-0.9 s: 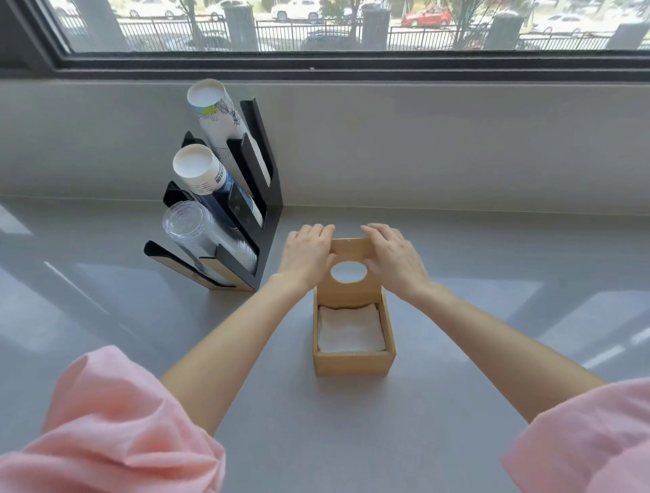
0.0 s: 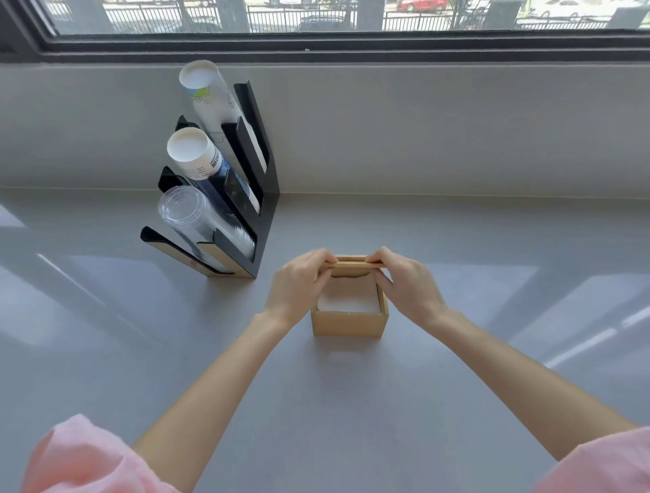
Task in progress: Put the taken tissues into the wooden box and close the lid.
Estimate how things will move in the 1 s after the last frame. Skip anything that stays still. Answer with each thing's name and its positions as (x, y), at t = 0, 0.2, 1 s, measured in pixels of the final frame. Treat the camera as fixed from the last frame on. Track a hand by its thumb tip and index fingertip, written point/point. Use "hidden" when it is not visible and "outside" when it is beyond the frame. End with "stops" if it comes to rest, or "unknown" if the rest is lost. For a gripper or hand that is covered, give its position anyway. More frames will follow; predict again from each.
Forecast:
wooden box lid with oval hole: (350, 266) (349, 274) (349, 283)
left hand: (330, 268)/(333, 264) (330, 288)/(337, 283) (329, 313)/(335, 302)
right hand: (376, 268)/(369, 262) (377, 292)/(366, 281) (375, 314)/(365, 300)

